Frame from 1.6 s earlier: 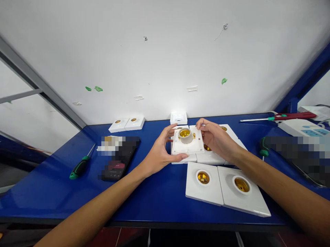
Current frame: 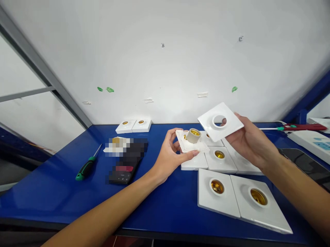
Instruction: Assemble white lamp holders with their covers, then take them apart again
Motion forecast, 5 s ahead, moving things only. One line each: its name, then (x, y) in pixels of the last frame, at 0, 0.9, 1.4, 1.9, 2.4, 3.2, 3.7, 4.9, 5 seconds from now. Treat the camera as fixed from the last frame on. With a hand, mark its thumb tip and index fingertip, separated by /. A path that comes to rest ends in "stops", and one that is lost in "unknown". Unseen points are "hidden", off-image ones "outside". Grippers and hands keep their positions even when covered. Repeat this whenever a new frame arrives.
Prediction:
white lamp holder base with brass socket: (192, 141) (191, 149) (192, 151) (187, 149) (188, 153) (193, 154) (190, 147) hidden hidden
white square lamp holder cover: (220, 122) (209, 147) (202, 141) (204, 149) (205, 149) (203, 147) (197, 140) (205, 136) (207, 137)
left hand: (199, 151)/(184, 133) (207, 167)/(197, 137) (201, 152)/(194, 134) (188, 139)/(201, 141) (189, 136)/(203, 138) (201, 152)/(196, 138) (190, 138)/(200, 139) (196, 149)/(185, 125) (200, 159)/(195, 132)
right hand: (231, 113)/(226, 116) (213, 132)/(209, 136) (206, 155)/(201, 129) (214, 172)/(199, 134) (209, 175)/(197, 133) (202, 171)/(196, 128) (203, 155)/(197, 129) (210, 146)/(202, 132) (210, 146)/(202, 134)

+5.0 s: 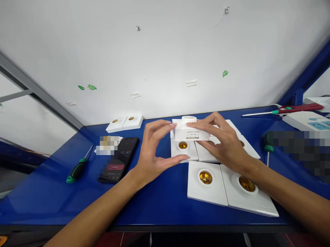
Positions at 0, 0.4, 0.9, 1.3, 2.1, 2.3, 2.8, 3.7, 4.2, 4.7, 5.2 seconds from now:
white square lamp holder cover: (190, 129) (188, 134) (187, 135) (187, 135) (187, 136) (184, 132) (184, 133) (184, 133) (181, 125) (181, 132) (182, 135)
left hand: (185, 153)/(176, 125) (181, 144)/(183, 132) (181, 144)/(181, 133) (180, 143)/(181, 133) (180, 143)/(180, 135) (177, 140)/(177, 132) (177, 140)/(178, 132) (177, 139)/(178, 132) (178, 138)/(171, 123) (176, 138)/(174, 131) (178, 142)/(177, 135)
right hand: (197, 138)/(185, 126) (194, 140)/(186, 130) (194, 140)/(186, 130) (193, 142)/(186, 132) (192, 142)/(186, 132) (192, 141)/(187, 128) (192, 141)/(188, 132) (193, 141)/(188, 131) (196, 133)/(195, 127) (193, 139)/(191, 125) (192, 143)/(187, 133)

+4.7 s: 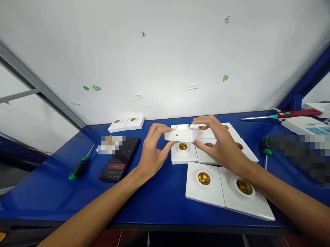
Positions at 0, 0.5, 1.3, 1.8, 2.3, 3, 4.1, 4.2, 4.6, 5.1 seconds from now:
white lamp holder base with brass socket: hidden hidden (179, 129) (184, 129) (178, 148) (170, 176) hidden hidden hidden hidden
white square lamp holder cover: (181, 133) (182, 136) (181, 135) (184, 137) (184, 136) (170, 179) (186, 184) (187, 183) (188, 182) (189, 179)
white square lamp holder: (204, 184) (204, 184) (204, 184) (204, 184) (204, 184) (204, 184) (210, 178) (210, 178) (209, 176) (210, 172)
white square lamp holder: (245, 192) (245, 192) (245, 192) (245, 192) (245, 192) (245, 192) (244, 179) (244, 179) (239, 176) (245, 173)
white square lamp holder: (183, 151) (183, 151) (183, 151) (183, 151) (183, 151) (183, 151) (183, 151) (183, 151) (183, 151) (177, 146)
white square lamp holder: (208, 150) (208, 150) (208, 150) (208, 150) (208, 150) (208, 150) (208, 150) (208, 150) (208, 150) (204, 145)
white square lamp holder: (242, 150) (242, 150) (242, 150) (242, 150) (242, 150) (242, 150) (242, 150) (242, 150) (242, 150) (227, 145)
white square lamp holder: (227, 129) (227, 129) (227, 129) (227, 129) (227, 129) (227, 129) (227, 129) (227, 129) (227, 129) (217, 126)
left hand: (176, 139)/(174, 132) (178, 143)/(178, 136) (188, 151)/(178, 126) (179, 147)/(179, 130) (183, 149)/(180, 126) (163, 198)/(180, 167) (201, 211)/(200, 162) (204, 207)/(200, 159) (204, 201)/(203, 156) (205, 197)/(201, 157)
right hand: (193, 140)/(192, 127) (192, 144)/(187, 135) (197, 140)/(192, 134) (199, 139)/(191, 132) (197, 139)/(190, 133) (207, 156)/(195, 146) (230, 197)/(219, 154) (228, 193)/(217, 154) (221, 172)/(214, 151) (215, 134)/(215, 125)

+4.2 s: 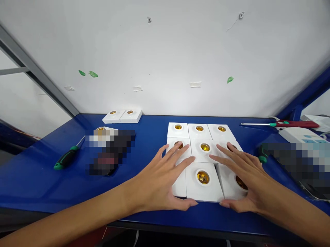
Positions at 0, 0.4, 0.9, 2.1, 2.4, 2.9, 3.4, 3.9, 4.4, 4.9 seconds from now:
white square lamp holder cover: (179, 184) (180, 182) (181, 179) (151, 168) (150, 169) (151, 171) (151, 170) (151, 170) (154, 167) (155, 168)
white square lamp holder: (203, 181) (203, 179) (204, 175) (181, 166) (181, 167) (181, 167) (182, 168) stops
white square lamp holder: (237, 185) (233, 181) (239, 179) (213, 170) (213, 170) (213, 168) (213, 169) (214, 170) stops
white square lamp holder: (179, 148) (179, 148) (175, 144) (161, 140) stops
white square lamp holder: (205, 150) (205, 150) (201, 146) (183, 140) (183, 140) (182, 139) (182, 138) (182, 140) stops
white square lamp holder: (230, 149) (230, 149) (224, 149) (208, 139) (206, 133) (201, 125) (195, 127) (200, 134) (208, 140) (207, 140)
white square lamp holder: (178, 130) (178, 130) (178, 130) (163, 122) (163, 121) (161, 121) (161, 120) (161, 122) stops
white square lamp holder: (199, 131) (199, 131) (199, 131) (183, 123) (182, 122) (180, 121) (180, 121) (180, 123) stops
white square lamp holder: (222, 132) (222, 132) (217, 129) (202, 123) (201, 122) (200, 120) (199, 120) (199, 123) stops
left hand: (194, 209)/(195, 160) (195, 203)/(198, 158) (196, 199)/(196, 158) (176, 135)/(176, 127) (173, 132)/(176, 128) (175, 134)/(176, 130) (171, 128)/(174, 130) (171, 157)/(177, 134) (173, 155)/(177, 133) (174, 154)/(177, 130)
right hand: (219, 197)/(212, 157) (215, 176)/(210, 153) (212, 136)/(214, 127) (196, 135)/(192, 130) (198, 135)/(192, 131) (196, 141)/(192, 132) (195, 143)/(191, 133) (201, 159)/(193, 137) (201, 155)/(195, 136) (202, 152)/(196, 137)

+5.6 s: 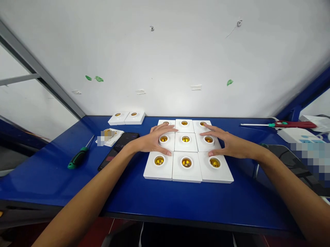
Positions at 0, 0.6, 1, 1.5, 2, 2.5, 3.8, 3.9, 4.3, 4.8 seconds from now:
white lamp holder base with brass socket: (159, 162) (160, 165) (160, 166) (159, 167) (162, 162) (156, 163) (144, 162) (145, 163) (145, 163) (139, 162)
white square lamp holder cover: (159, 166) (159, 169) (160, 170) (158, 171) (161, 166) (156, 167) (143, 166) (144, 167) (144, 167) (139, 166)
white square lamp holder: (187, 167) (188, 170) (189, 171) (188, 172) (189, 169) (184, 168) (170, 171) (171, 172) (171, 171) (166, 170)
white square lamp holder: (216, 167) (217, 169) (218, 168) (218, 171) (219, 168) (212, 167) (199, 171) (200, 171) (200, 170) (195, 169)
white square lamp holder: (163, 141) (164, 143) (165, 144) (165, 144) (165, 142) (163, 142) (149, 141) (149, 142) (148, 142) (145, 142)
white square lamp holder: (186, 142) (187, 143) (188, 143) (188, 143) (188, 143) (186, 142) (170, 144) (170, 144) (168, 144) (165, 143)
white square lamp holder: (209, 142) (210, 143) (211, 144) (211, 144) (211, 143) (209, 142) (192, 144) (192, 144) (191, 144) (188, 143)
white square lamp holder: (166, 123) (167, 125) (167, 125) (167, 125) (167, 124) (165, 124) (154, 124) stops
white square lamp holder: (185, 126) (185, 125) (186, 126) (186, 125) (186, 126) (183, 126) (173, 126) stops
white square lamp holder: (203, 126) (205, 126) (205, 126) (205, 127) (204, 126) (202, 126) (192, 127) stops
right hand: (208, 155)/(199, 138) (209, 156)/(202, 139) (209, 157)/(201, 140) (208, 159)/(200, 140) (208, 155)/(200, 138) (202, 154)/(196, 138) (190, 157)/(185, 141) (191, 156)/(186, 141) (189, 154)/(185, 140) (184, 151)/(181, 140)

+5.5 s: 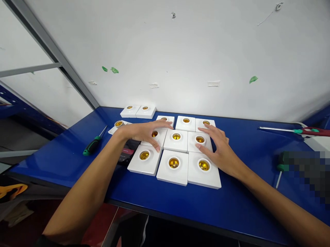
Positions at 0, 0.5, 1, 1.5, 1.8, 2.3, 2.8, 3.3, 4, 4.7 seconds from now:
left hand: (162, 153)/(174, 127) (160, 153)/(173, 127) (174, 145)/(176, 126) (173, 145)/(175, 128) (168, 161)/(178, 130) (166, 158)/(176, 132) (167, 155)/(176, 129) (172, 166)/(183, 134) (171, 167)/(183, 137) (162, 156)/(174, 131)
right hand: (197, 144)/(197, 131) (197, 140)/(196, 129) (197, 140)/(195, 129) (200, 145)/(196, 131) (209, 177)/(198, 140) (202, 176)/(195, 141) (205, 167)/(198, 137) (203, 144)/(198, 135) (200, 148)/(196, 137) (209, 171)/(201, 135)

